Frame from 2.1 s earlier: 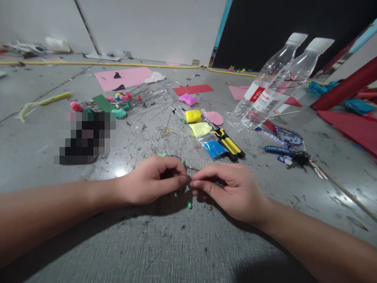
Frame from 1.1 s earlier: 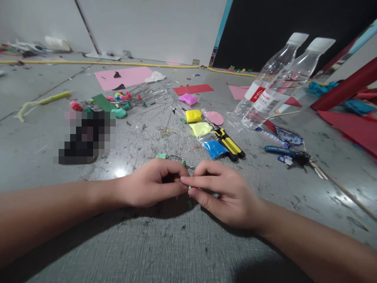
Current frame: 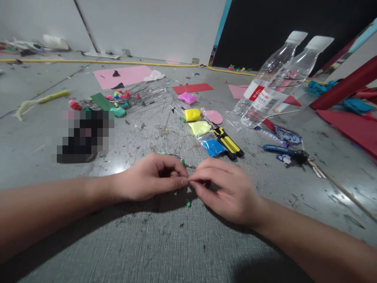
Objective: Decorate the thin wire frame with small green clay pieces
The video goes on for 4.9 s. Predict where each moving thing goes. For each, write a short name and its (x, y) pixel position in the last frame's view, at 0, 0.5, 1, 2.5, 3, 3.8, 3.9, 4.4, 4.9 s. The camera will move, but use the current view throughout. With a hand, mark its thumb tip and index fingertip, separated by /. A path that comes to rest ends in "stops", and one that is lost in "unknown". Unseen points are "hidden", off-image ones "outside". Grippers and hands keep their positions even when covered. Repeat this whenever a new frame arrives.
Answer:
tiny green clay piece: hidden (188, 205) (191, 264) (188, 186) hidden hidden hidden hidden hidden
left hand: (189, 185)/(184, 187) (188, 199)/(184, 203) (190, 268)/(187, 277) (187, 191)/(183, 190) (188, 189)/(183, 192) (190, 180)/(190, 186) (190, 181)/(186, 188) (175, 149)/(177, 155) (167, 153)/(164, 159)
right hand: (193, 182)/(191, 188) (196, 172)/(195, 177) (179, 170)/(175, 176) (192, 187)/(188, 190) (192, 187)/(189, 192) (192, 182)/(181, 181) (193, 181)/(179, 179) (200, 168)/(189, 170) (195, 170)/(190, 177)

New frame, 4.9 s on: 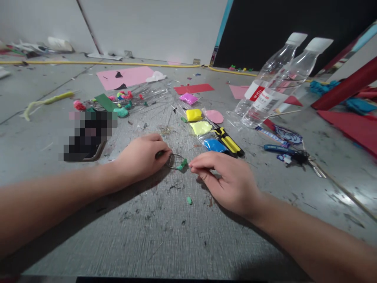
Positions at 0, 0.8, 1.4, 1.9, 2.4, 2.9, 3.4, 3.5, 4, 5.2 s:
thin wire loop frame with green clay: (180, 163) (180, 161) (181, 164) (187, 155) (187, 154) (190, 155) (186, 154) stops
green clay lump: hidden hidden hidden hidden hidden (178, 156) (184, 173) (184, 175) (185, 179) hidden
left hand: (169, 152)/(166, 158) (169, 146)/(165, 151) (168, 149)/(166, 154) (169, 146)/(171, 148) (167, 146)/(176, 147) (177, 158)/(184, 155) (185, 176)/(184, 176) (185, 178)/(182, 178) (187, 181)/(180, 183) (164, 154)/(169, 155)
right hand: (197, 168)/(192, 174) (195, 163)/(197, 169) (194, 161)/(195, 167) (201, 155)/(199, 159) (203, 155)/(192, 154) (192, 163)/(188, 162) (189, 177)/(186, 177) (189, 178)/(185, 179) (191, 180)/(194, 186) (194, 167)/(184, 169)

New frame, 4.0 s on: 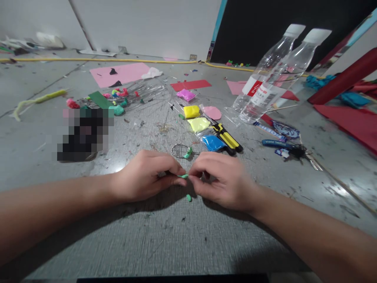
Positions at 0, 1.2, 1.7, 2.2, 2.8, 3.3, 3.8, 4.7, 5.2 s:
green clay lump: (183, 176) hidden (160, 152) hidden hidden hidden hidden hidden hidden
tiny green clay piece: hidden hidden hidden (189, 173) (187, 177) hidden hidden hidden (185, 181)
left hand: (185, 178)/(179, 181) (161, 152)/(167, 153) (170, 154)/(173, 156) (188, 179)/(185, 186) (188, 179)/(181, 185) (189, 180)/(182, 183) (190, 183)/(181, 186) (181, 188)/(174, 188) (187, 183)/(178, 187)
right hand: (189, 177)/(192, 183) (193, 164)/(182, 167) (191, 164)/(184, 167) (191, 177)/(190, 178) (188, 179)/(178, 179) (195, 175)/(184, 178) (188, 182)/(178, 183) (183, 185)/(179, 187) (186, 181)/(187, 172)

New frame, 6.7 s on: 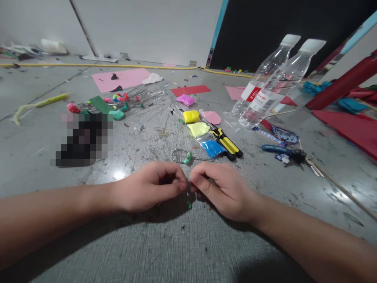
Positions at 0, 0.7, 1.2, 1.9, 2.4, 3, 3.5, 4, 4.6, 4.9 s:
tiny green clay piece: hidden hidden hidden (192, 188) hidden hidden (182, 189) (181, 190) (193, 173) (190, 174)
left hand: (189, 188)/(180, 194) (191, 188)/(180, 193) (189, 187)/(182, 195) (190, 190)/(182, 196) (189, 186)/(182, 195) (187, 192)/(179, 197) (186, 190)/(178, 193) (181, 196)/(171, 196) (184, 193)/(180, 196) (185, 218)/(192, 209)
right hand: (190, 179)/(191, 190) (190, 178)/(188, 182) (193, 182)/(181, 182) (185, 190)/(190, 196) (194, 186)/(184, 188) (185, 195)/(178, 197) (185, 190)/(182, 194) (178, 195)/(181, 192) (187, 177)/(188, 177) (186, 176)/(191, 179)

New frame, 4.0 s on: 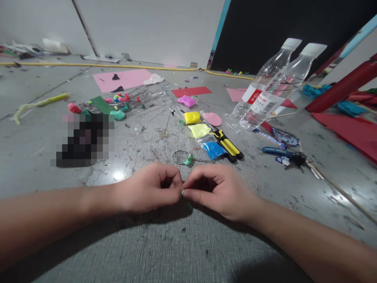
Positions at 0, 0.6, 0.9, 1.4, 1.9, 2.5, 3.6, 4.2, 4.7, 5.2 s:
small green clay bud: (190, 208) hidden hidden hidden hidden (189, 205) (185, 175) (186, 172) (189, 174) (189, 176)
tiny green clay piece: (183, 192) (194, 174) (192, 176) (192, 169) (189, 174) (190, 171) (199, 167) (192, 174) stops
left hand: (182, 197)/(172, 197) (186, 194)/(182, 198) (186, 219)/(193, 211) (180, 235)/(194, 211) (180, 223)/(188, 220) (187, 208)/(192, 212) (189, 181)/(185, 181) (190, 177)/(188, 176) (194, 181)/(191, 177) (193, 182)/(190, 178)
right hand: (180, 196)/(183, 193) (189, 178)/(189, 179) (188, 178)/(192, 180) (188, 172)/(189, 173) (184, 179)/(186, 177) (183, 175)/(187, 177) (195, 170)/(197, 182) (190, 176)/(190, 194) (189, 178)/(192, 196) (190, 177)/(195, 197)

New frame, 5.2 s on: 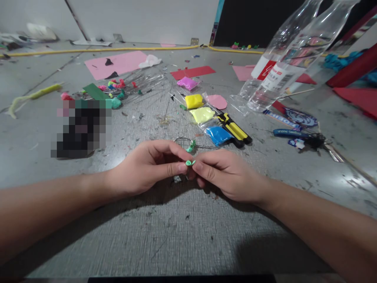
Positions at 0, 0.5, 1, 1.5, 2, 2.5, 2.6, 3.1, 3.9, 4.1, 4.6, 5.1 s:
thin wire loop frame with green clay: (188, 145) (188, 145) (188, 145) (188, 145) (188, 145) (188, 145) (190, 144) (189, 146) (187, 150) stops
small green clay bud: (188, 163) (190, 160) (189, 163) (189, 167) (190, 171) (189, 170) (187, 163) (180, 152) (184, 157) stops
left hand: (194, 169)/(191, 165) (195, 167)/(187, 163) (193, 169)/(192, 163) (193, 178)/(194, 169) (188, 180)/(193, 173) (186, 171)/(194, 171) (184, 165)/(191, 164) (174, 152)/(181, 151) (182, 158)/(185, 158) (181, 158)/(185, 158) stops
right hand: (190, 164)/(197, 185) (189, 162)/(198, 185) (188, 165)/(201, 187) (183, 176)/(195, 187) (184, 180)/(196, 187) (208, 138)/(210, 152) (203, 143)/(208, 155) (202, 147)/(194, 149) (204, 149)/(196, 155) (203, 150)/(195, 156) (204, 151)/(196, 157) (204, 153)/(196, 160)

